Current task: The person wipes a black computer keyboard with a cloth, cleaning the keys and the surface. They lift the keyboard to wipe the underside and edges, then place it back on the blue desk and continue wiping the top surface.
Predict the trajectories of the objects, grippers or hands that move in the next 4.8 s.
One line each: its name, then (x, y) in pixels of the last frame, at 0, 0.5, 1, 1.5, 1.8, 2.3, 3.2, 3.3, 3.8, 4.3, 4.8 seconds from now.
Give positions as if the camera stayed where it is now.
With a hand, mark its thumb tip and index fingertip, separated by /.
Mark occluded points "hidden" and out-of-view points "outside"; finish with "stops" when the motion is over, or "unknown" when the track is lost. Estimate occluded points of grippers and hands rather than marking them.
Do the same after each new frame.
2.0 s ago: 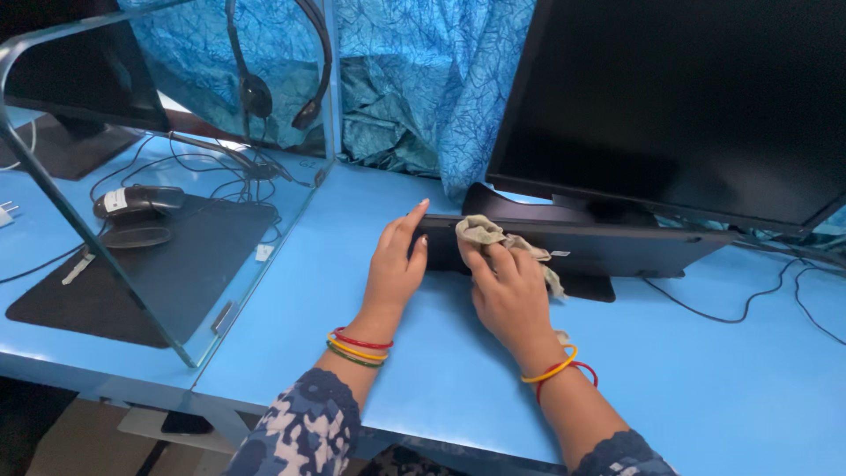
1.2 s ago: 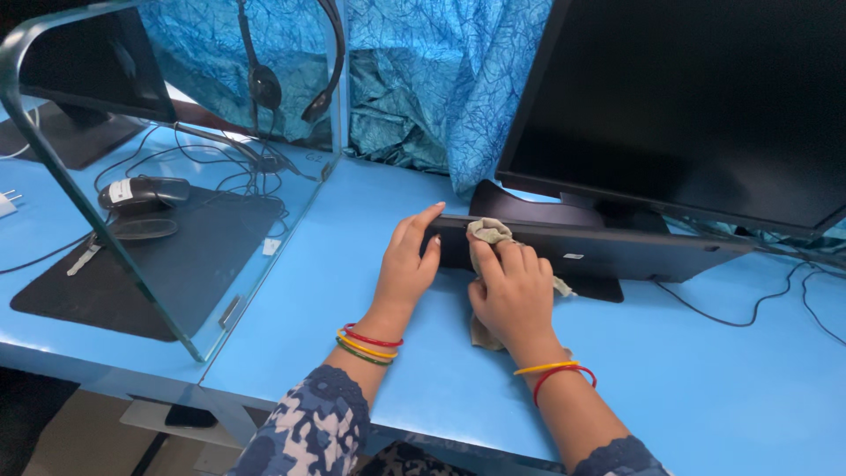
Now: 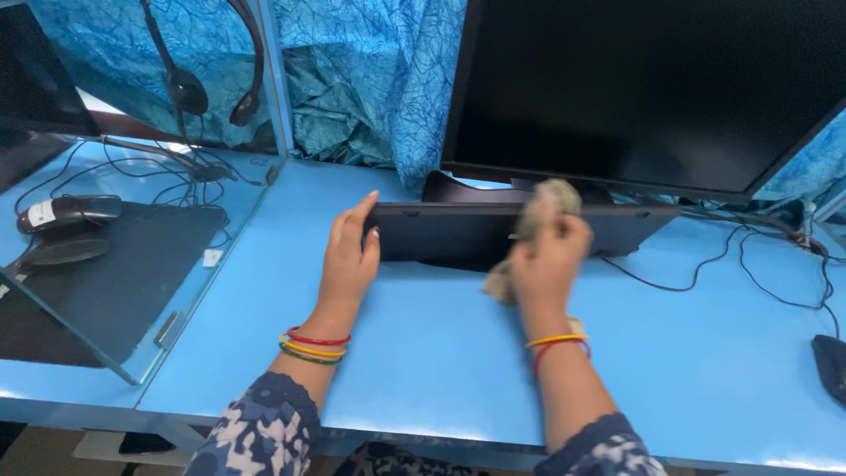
black computer keyboard: (510, 233) (515, 234) (517, 245) (517, 280) (500, 306) (479, 325) (465, 316) (459, 300) stops
beige cleaning cloth: (534, 230) (557, 239) (588, 256) (583, 318) (616, 350) (544, 335) (538, 326) (532, 309) (431, 293) (417, 270) (602, 286)
left hand: (375, 232)/(372, 196) (371, 231)/(370, 196) (381, 244)/(372, 200) (371, 290)/(398, 245) (357, 327)/(398, 287) (346, 358)/(374, 308) (339, 346)/(362, 284) (350, 326)/(362, 260) (338, 248)/(348, 233) (331, 247)/(340, 231) (383, 326)/(383, 263)
right hand: (529, 246)/(549, 199) (555, 246)/(581, 196) (593, 251)/(617, 210) (604, 308)/(606, 284) (632, 318)/(628, 287) (538, 320)/(522, 286) (537, 306)/(524, 266) (534, 294)/(535, 248) (405, 323)/(371, 302) (407, 289)/(370, 265) (588, 303)/(562, 263)

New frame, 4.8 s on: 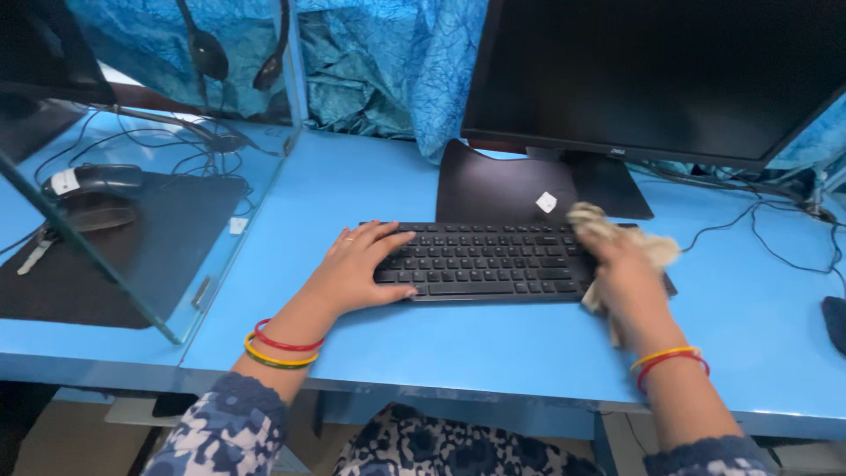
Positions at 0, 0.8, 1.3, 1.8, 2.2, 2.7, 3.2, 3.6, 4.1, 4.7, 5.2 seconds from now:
beige cleaning cloth: (624, 257) (623, 263) (617, 261) (584, 254) (587, 255) (612, 265) (623, 276) (627, 278) (616, 278) (643, 317) (655, 324)
left hand: (410, 295)/(408, 234) (411, 308)/(427, 248) (484, 311)/(503, 239) (518, 308)/(517, 238) stops
right hand: (609, 274)/(584, 235) (634, 260)/(621, 234) (616, 258)/(612, 231) (580, 286)/(562, 263) (590, 277)/(575, 261) (608, 269)/(593, 249) (625, 261)/(613, 248) (623, 253)/(609, 240) (610, 268)/(581, 254) (639, 300)/(609, 280) (639, 294)/(622, 277)

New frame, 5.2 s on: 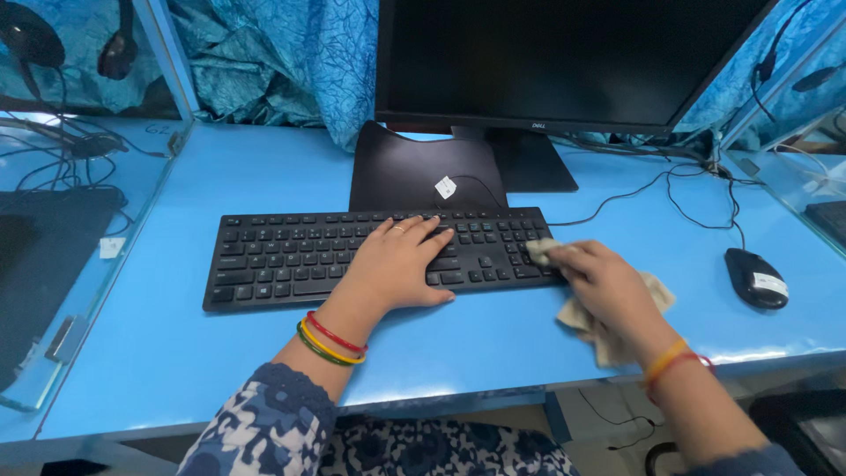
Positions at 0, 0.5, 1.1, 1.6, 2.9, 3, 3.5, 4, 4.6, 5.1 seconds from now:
beige cleaning cloth: (584, 299) (572, 277) (564, 265) (553, 263) (543, 249) (548, 250) (526, 256) (509, 291) (543, 277) (550, 321)
left hand: (448, 301)/(447, 231) (449, 302)/(448, 231) (449, 301)/(448, 231) (447, 308)/(447, 229) (439, 308)/(438, 223) (438, 307)/(438, 223) (439, 306)/(437, 217) (439, 305)/(438, 213) (439, 307)/(441, 220) (441, 308)/(440, 220)
right hand: (567, 271)/(550, 255) (563, 242)/(536, 214) (545, 221)/(535, 210) (551, 243)/(517, 202) (544, 241)/(508, 217) (556, 253)/(515, 219) (520, 235)/(487, 215) (511, 289)/(471, 262) (547, 282)/(498, 235) (558, 319)/(519, 273)

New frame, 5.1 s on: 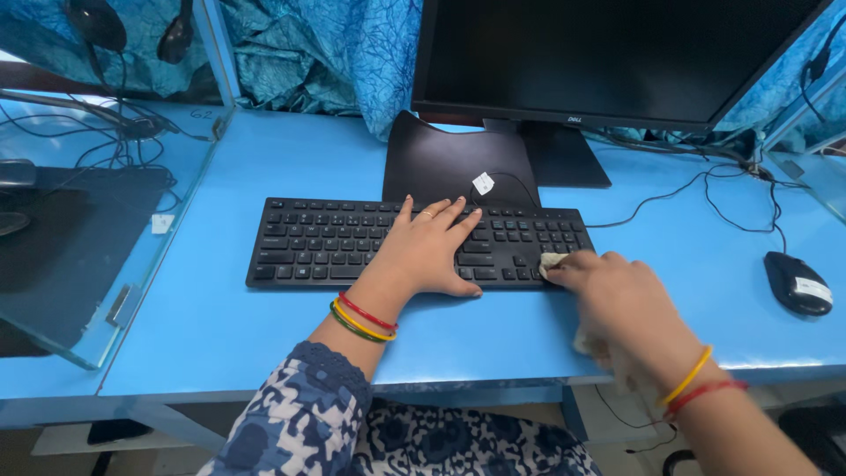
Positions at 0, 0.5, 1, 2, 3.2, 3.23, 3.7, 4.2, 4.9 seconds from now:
beige cleaning cloth: (584, 317) (580, 332) (553, 349) (530, 304) (538, 302) (543, 302) (546, 310) (549, 309) (579, 292)
right hand: (593, 316)/(553, 268) (589, 322)/(556, 283) (550, 339)/(528, 288) (526, 275)/(504, 245) (521, 274)/(502, 255) (525, 275)/(506, 248) (522, 279)/(494, 255) (529, 279)/(493, 253) (554, 258)/(528, 237)

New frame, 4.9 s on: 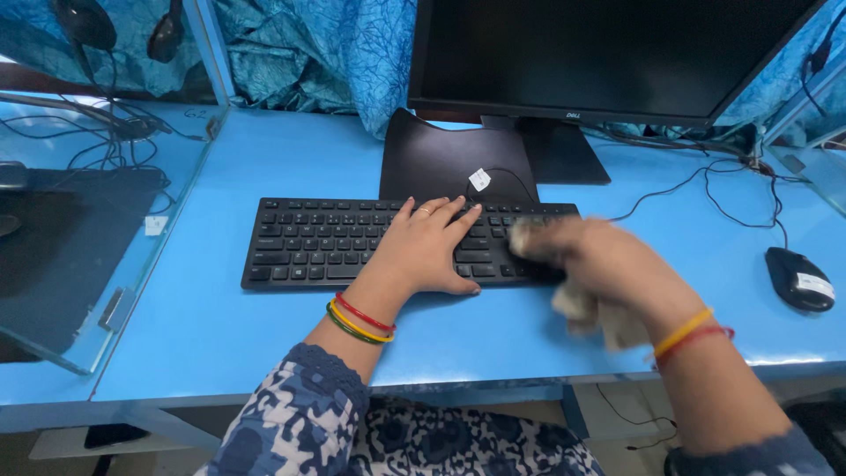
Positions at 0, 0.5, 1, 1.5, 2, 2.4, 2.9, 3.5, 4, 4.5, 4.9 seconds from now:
beige cleaning cloth: (579, 291) (580, 299) (588, 283) (593, 322) (637, 332) (638, 326) (642, 320) (663, 306) (651, 296) (658, 283) (651, 280)
left hand: (473, 297)/(476, 208) (476, 294)/(470, 215) (474, 295)/(471, 219) (474, 294)/(472, 220) (475, 294)/(473, 223) stops
right hand: (553, 257)/(527, 237) (581, 275)/(561, 247) (595, 261)/(571, 229) (592, 291)/(572, 268) (604, 271)/(595, 257) (592, 267)/(580, 254) (584, 262)/(568, 249) (574, 261)/(554, 251) (583, 243)/(562, 221) (577, 249)/(558, 237) (579, 232)/(560, 222)

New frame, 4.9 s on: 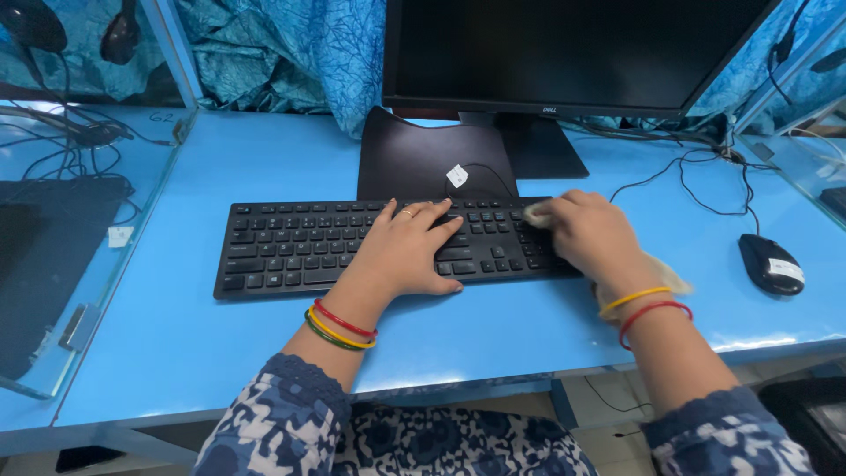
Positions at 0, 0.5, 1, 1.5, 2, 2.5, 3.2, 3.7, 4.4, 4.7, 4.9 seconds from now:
beige cleaning cloth: (629, 267) (604, 258) (641, 258) (553, 257) (579, 277) (551, 245) (548, 246) (606, 277) (576, 288) (554, 259) (564, 277)
left hand: (456, 292)/(458, 221) (456, 294)/(456, 222) (459, 291)/(460, 215) (449, 291)/(449, 213) (412, 292)/(402, 220) (419, 291)/(399, 218) stops
right hand: (559, 223)/(540, 214) (566, 207)/(553, 192) (584, 229)/(577, 217) (554, 218)/(556, 202) (513, 249)/(501, 225) (477, 211)/(463, 204) (511, 215)/(490, 190) (520, 256)/(495, 236) (534, 264)/(505, 242) (527, 220)/(505, 191) (532, 239)/(514, 223)

